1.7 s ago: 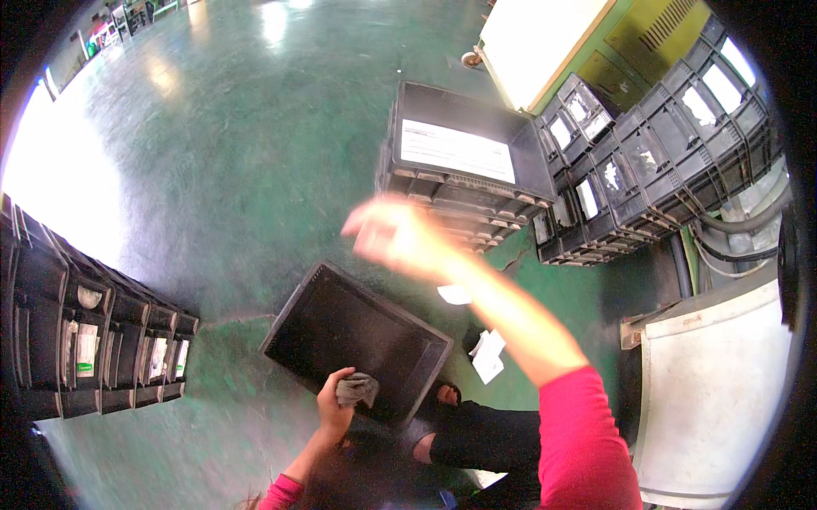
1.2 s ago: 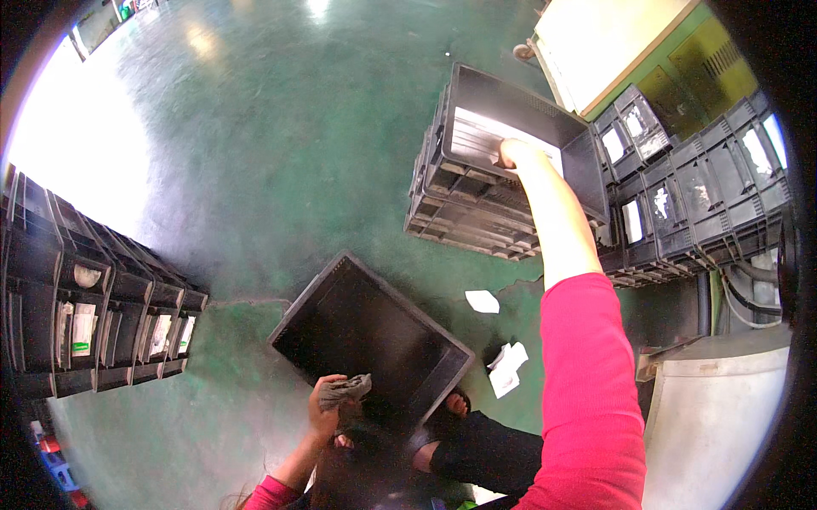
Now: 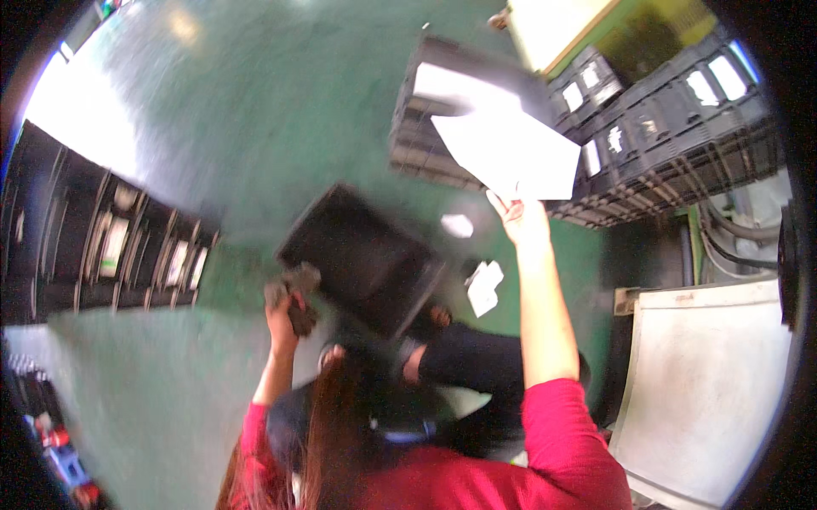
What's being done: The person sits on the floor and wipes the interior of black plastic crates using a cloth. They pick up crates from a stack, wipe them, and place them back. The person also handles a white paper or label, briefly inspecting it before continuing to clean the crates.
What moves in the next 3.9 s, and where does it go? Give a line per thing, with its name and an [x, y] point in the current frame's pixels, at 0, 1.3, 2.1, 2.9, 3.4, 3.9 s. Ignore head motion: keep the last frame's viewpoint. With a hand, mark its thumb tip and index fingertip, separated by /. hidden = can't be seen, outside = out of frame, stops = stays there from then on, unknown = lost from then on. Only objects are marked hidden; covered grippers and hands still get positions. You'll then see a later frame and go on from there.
black plastic crate: [363, 261] [363, 261] [285, 282] [193, 365] [171, 384] [171, 384]
gray wiping cloth: [296, 296] [297, 368] hidden [229, 413] [167, 387] [150, 350]
white paper sheet: [508, 153] [358, 262] [293, 283] [199, 360] [178, 376] [178, 376]
tall stack of black crates: [102, 236] [102, 236] [102, 236] [102, 236] [79, 206] [69, 264]
left hand: [290, 293]/[290, 287] [289, 358]/[301, 360] [306, 344]/[312, 353] [208, 397]/[217, 413] [146, 385]/[127, 372] [130, 334]/[104, 327]
right hand: [526, 183]/[515, 175] [365, 296]/[369, 263] [361, 279]/[368, 264] [333, 306]/[335, 302] [173, 179]/[163, 146] [186, 281]/[168, 235]

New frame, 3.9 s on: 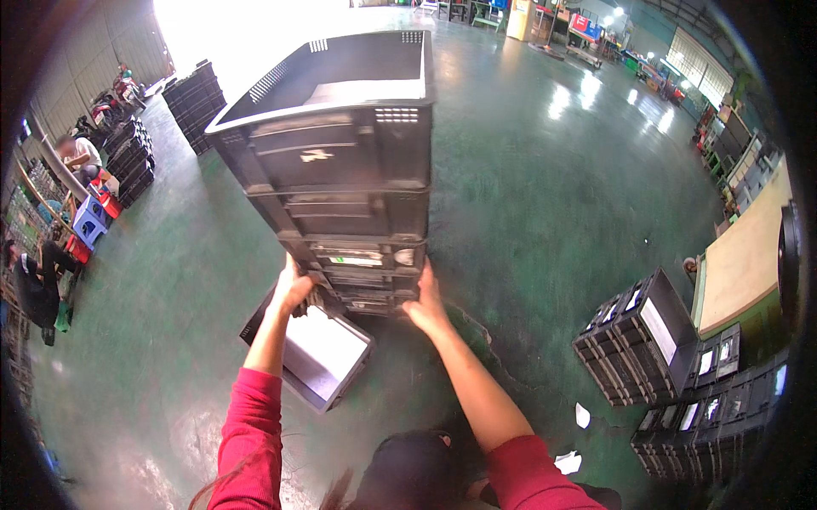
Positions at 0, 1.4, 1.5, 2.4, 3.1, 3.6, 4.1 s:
black plastic crate: [310, 351] [310, 351] [310, 351] [310, 351] [337, 346] [314, 334] [357, 286]
black plastic crate: [655, 331] [655, 331] [655, 331] [655, 331] [664, 322] [527, 401] [513, 409]
gray wiping cloth: [319, 303] [380, 314] [388, 315] hidden [351, 390] [316, 401] [315, 345]
white paper sheet: [319, 351] [319, 351] [319, 351] [319, 351] [343, 335] [316, 332] [357, 278]
tall stack of black crates: [345, 178] [411, 215] [420, 213] [426, 169] [431, 207] stops
pile of white paper sheets: [659, 330] hidden hidden hidden hidden [518, 408] [632, 339]
left hand: [318, 276]/[295, 242] [372, 287]/[354, 259] [380, 292]/[356, 263] [412, 248]/[379, 245] [350, 360]/[335, 365] [309, 378]/[297, 376] [314, 318]/[298, 313]
right hand: [406, 298]/[426, 256] [493, 47]/[500, 51] [509, 47]/[515, 55] [636, 276]/[639, 272] [671, 347]/[678, 317] [517, 442]/[512, 432] [474, 434]/[482, 420]

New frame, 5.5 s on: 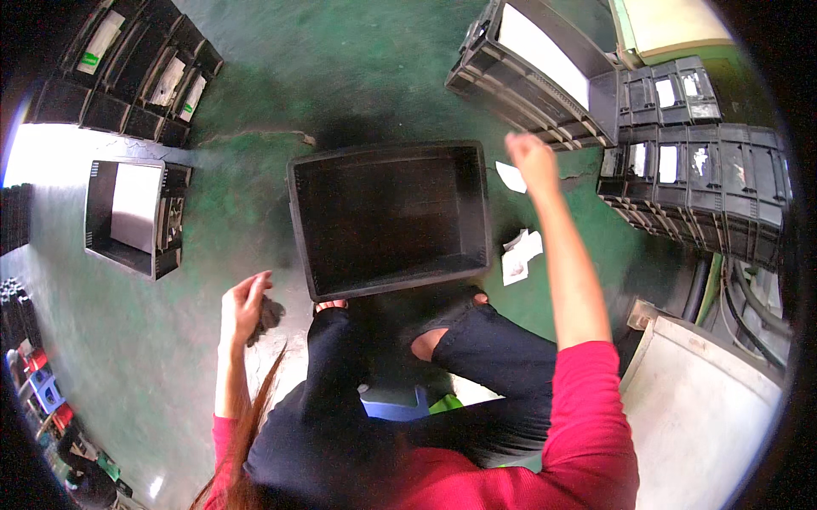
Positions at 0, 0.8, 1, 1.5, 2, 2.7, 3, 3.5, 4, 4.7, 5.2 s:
black plastic crate: [389, 219] [361, 213] [401, 201] [440, 198] [498, 148] [470, 172] [524, 146] [414, 192] [432, 191] [424, 214] [426, 214]
gray wiping cloth: [266, 316] [268, 295] [311, 317] [381, 307] [305, 260] [305, 242] [203, 138] [60, 201] [342, 101] [404, 173] [372, 170]
left hand: [263, 277]/[266, 270] [278, 258]/[269, 241] [315, 283]/[294, 237] [400, 311]/[379, 217] [288, 225]/[294, 210] [281, 228]/[290, 220] [159, 192]/[163, 190] unknown
right hand: [511, 133]/[516, 138] [444, 163]/[466, 193] [498, 180]/[501, 180] [529, 194]/[524, 192] [549, 266]/[579, 239] [494, 280]/[504, 274] [537, 258]/[564, 248] [508, 227]/[500, 221] [492, 201]/[489, 204] [383, 191]/[385, 185] [362, 183]/[367, 170]

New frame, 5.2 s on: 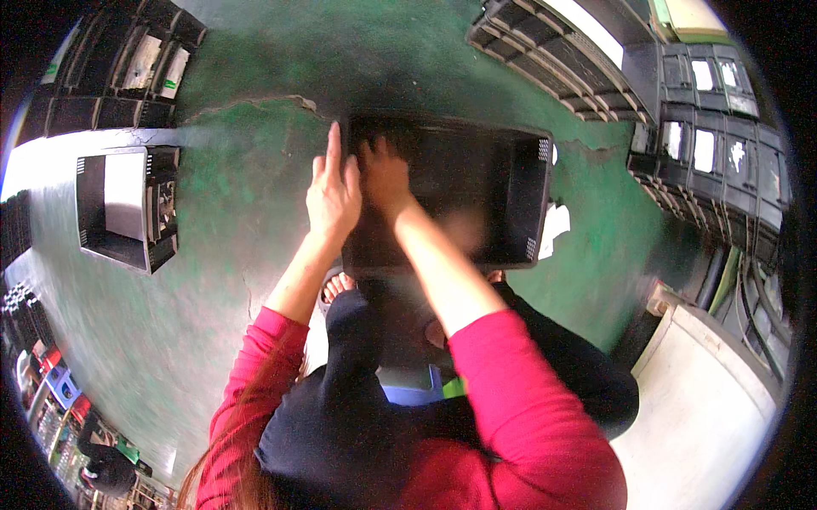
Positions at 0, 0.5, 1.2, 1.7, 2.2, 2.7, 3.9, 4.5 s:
gray wiping cloth: [383, 138] [489, 199] [487, 195] [400, 161] [487, 151] hidden [372, 142] hidden
right hand: [372, 153]/[377, 138] [501, 213]/[501, 212] [473, 209]/[466, 198] [374, 189]/[364, 175] [485, 151]/[485, 141] [420, 255]/[426, 257] [359, 161]/[356, 165] [398, 199]/[389, 193]

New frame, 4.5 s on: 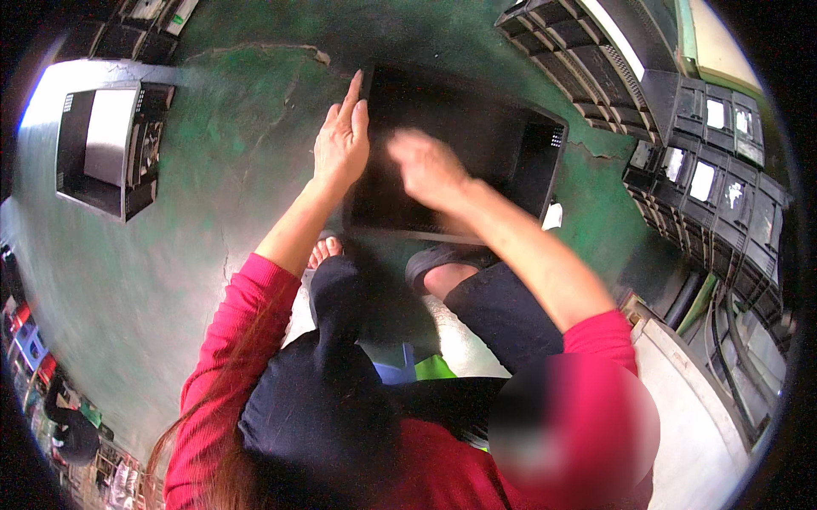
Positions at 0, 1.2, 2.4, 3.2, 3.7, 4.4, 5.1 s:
gray wiping cloth: hidden [430, 76] hidden [468, 156] [365, 57] [517, 235] [356, 106]
left hand: [361, 105]/[357, 75] [362, 106]/[358, 86] [357, 105]/[354, 84] [361, 103]/[356, 82] [356, 104]/[351, 88] [359, 105]/[355, 87] [338, 96]/[364, 100]
right hand: [399, 168]/[390, 161] [438, 79]/[425, 53] [360, 65]/[372, 55] [491, 131]/[489, 118] [385, 80]/[382, 52] [521, 256]/[526, 233] [362, 134]/[352, 115]

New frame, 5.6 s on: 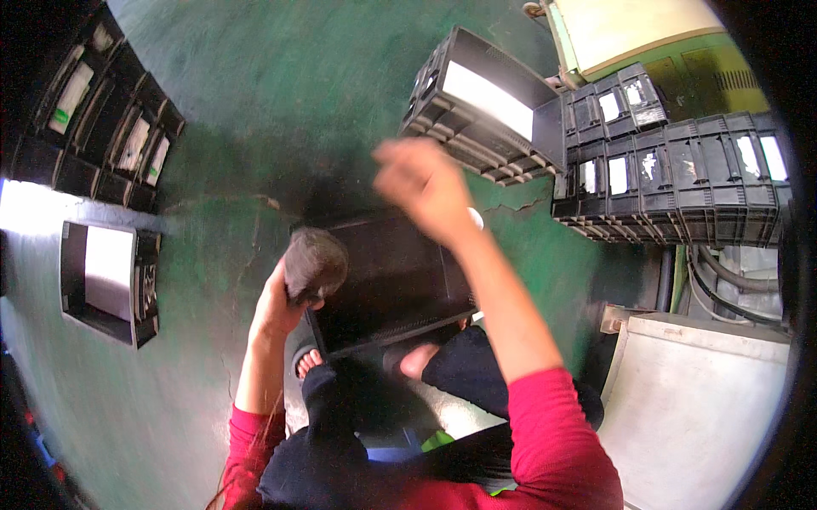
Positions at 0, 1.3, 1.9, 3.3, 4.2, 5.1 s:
black plastic crate: [111, 282] [111, 282] [111, 282] [103, 278] [144, 296] [140, 298]
black plastic crate: [389, 280] [389, 280] [389, 280] [269, 235] [76, 287] [86, 289]
gray wiping cloth: [314, 264] [246, 309] [240, 321] [178, 338] [185, 331] [214, 402]
white paper sheet: hidden [533, 113] [389, 258] [252, 250] [82, 294] [81, 275]
left hand: [292, 266]/[310, 242] [228, 285]/[243, 298] [224, 305]/[236, 308] [161, 322]/[138, 331] [162, 320]/[154, 325] [209, 369]/[219, 375]
right hand: [389, 185]/[387, 159] [547, 137]/[538, 123] [368, 293]/[364, 258] [366, 247]/[368, 238] [105, 297]/[126, 294] [492, 110]/[497, 90]

